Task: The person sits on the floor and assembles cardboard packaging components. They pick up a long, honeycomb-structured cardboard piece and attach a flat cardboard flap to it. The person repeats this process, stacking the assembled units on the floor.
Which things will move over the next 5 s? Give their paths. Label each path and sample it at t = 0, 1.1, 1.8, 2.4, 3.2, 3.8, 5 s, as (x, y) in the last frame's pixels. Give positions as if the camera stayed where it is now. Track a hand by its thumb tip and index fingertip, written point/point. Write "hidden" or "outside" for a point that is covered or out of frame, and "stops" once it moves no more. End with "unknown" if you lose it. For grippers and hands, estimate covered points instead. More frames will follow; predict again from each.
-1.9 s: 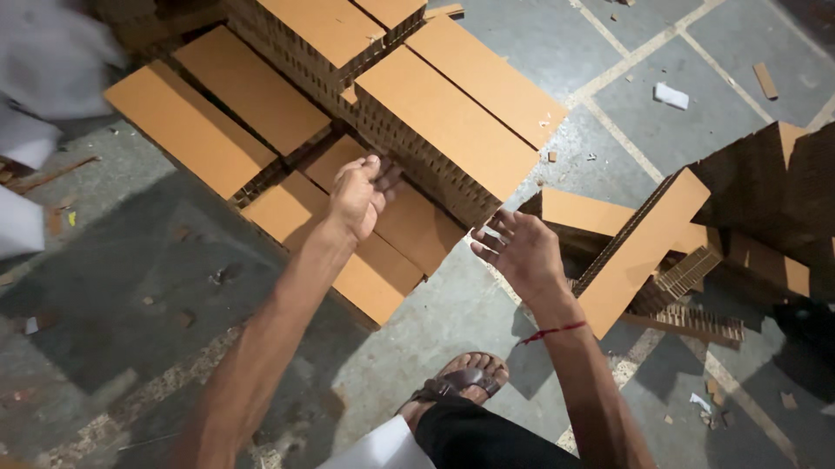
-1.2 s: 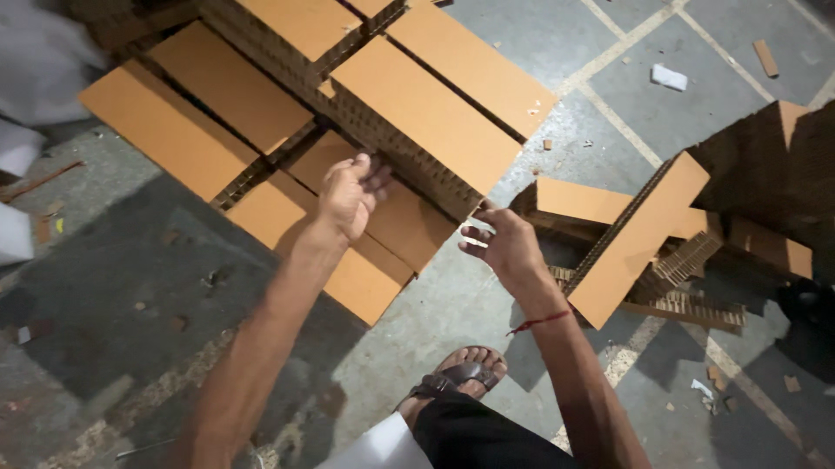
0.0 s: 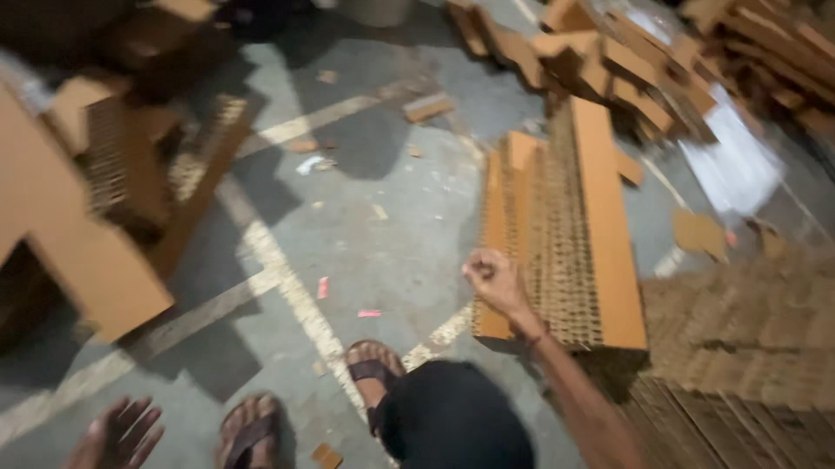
long honeycomb cardboard piece: (497, 241) (337, 234) (328, 245) (322, 243) (343, 245) stops
short honeycomb cardboard piece: (127, 163) (127, 163) (108, 191) (283, 110) (292, 47) (317, 68) (339, 293)
left hand: (93, 410)/(129, 394) (168, 366)/(161, 353) (100, 230)/(84, 243) (275, 235)/(241, 192) (244, 302)/(199, 261) (290, 373)/(263, 343) (334, 394)/(354, 373)
right hand: (464, 268)/(469, 261) (354, 317)/(380, 265) (349, 328)/(368, 278) (343, 325)/(367, 277) (329, 143)/(371, 121) (340, 100)/(343, 89) (389, 342)/(402, 296)

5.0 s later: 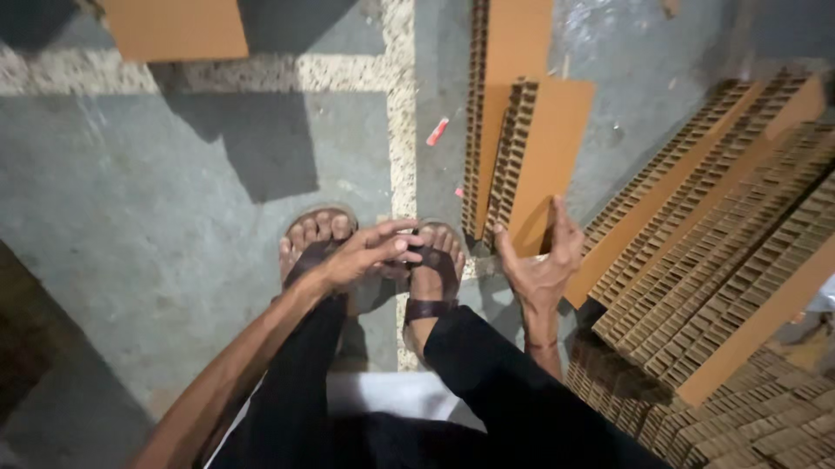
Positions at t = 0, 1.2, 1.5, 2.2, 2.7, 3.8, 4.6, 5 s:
long honeycomb cardboard piece: (506, 65) (506, 65) (506, 65) (506, 65) (506, 65) (485, 104) (476, 117) (473, 116)
short honeycomb cardboard piece: (539, 165) (519, 145) (522, 145) (521, 142) (519, 143) (501, 156) (489, 158) (489, 160)
left hand: (399, 243)/(414, 224) (419, 234)/(430, 209) (421, 234)/(433, 208) (421, 235)/(432, 208) (420, 234)/(431, 210) (440, 228)/(441, 177) (455, 233)/(429, 173) (454, 234)/(429, 175)
right hand: (501, 233)/(559, 199) (497, 211)/(547, 181) (498, 212)/(549, 181) (498, 211)/(549, 180) (496, 212)/(546, 181) (501, 233)/(508, 194) (448, 261)/(484, 213) (445, 264)/(483, 207)

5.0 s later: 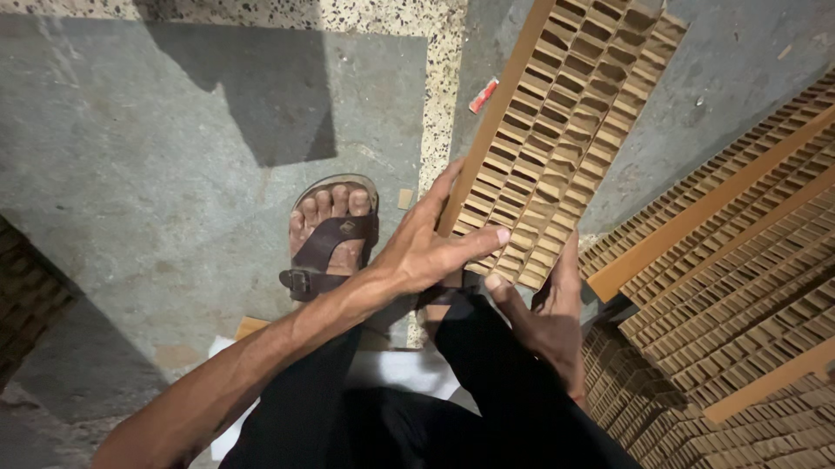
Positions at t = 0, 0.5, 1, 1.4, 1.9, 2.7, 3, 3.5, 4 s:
long honeycomb cardboard piece: (540, 85) (536, 64) (517, 79) (510, 84) (505, 79) (492, 77) (494, 77) stops
short honeycomb cardboard piece: (586, 154) (563, 168) (534, 189) (527, 192) (517, 201) (492, 211) (493, 212) (490, 217) (483, 224)
left hand: (500, 238)/(471, 155) (481, 248)/(455, 172) (464, 261)/(439, 191) (462, 264)/(437, 192) (455, 269)/(437, 201) (444, 217)/(452, 200) (445, 216)/(450, 199) (442, 218)/(449, 205) (431, 220)/(447, 224)
right hand: (485, 276)/(539, 205) (473, 291)/(518, 215) (513, 227)/(526, 164) (492, 229)/(515, 165) (477, 227)/(512, 167) (457, 238)/(518, 171) (455, 237)/(519, 171) (454, 239)/(524, 176) (449, 257)/(530, 189)

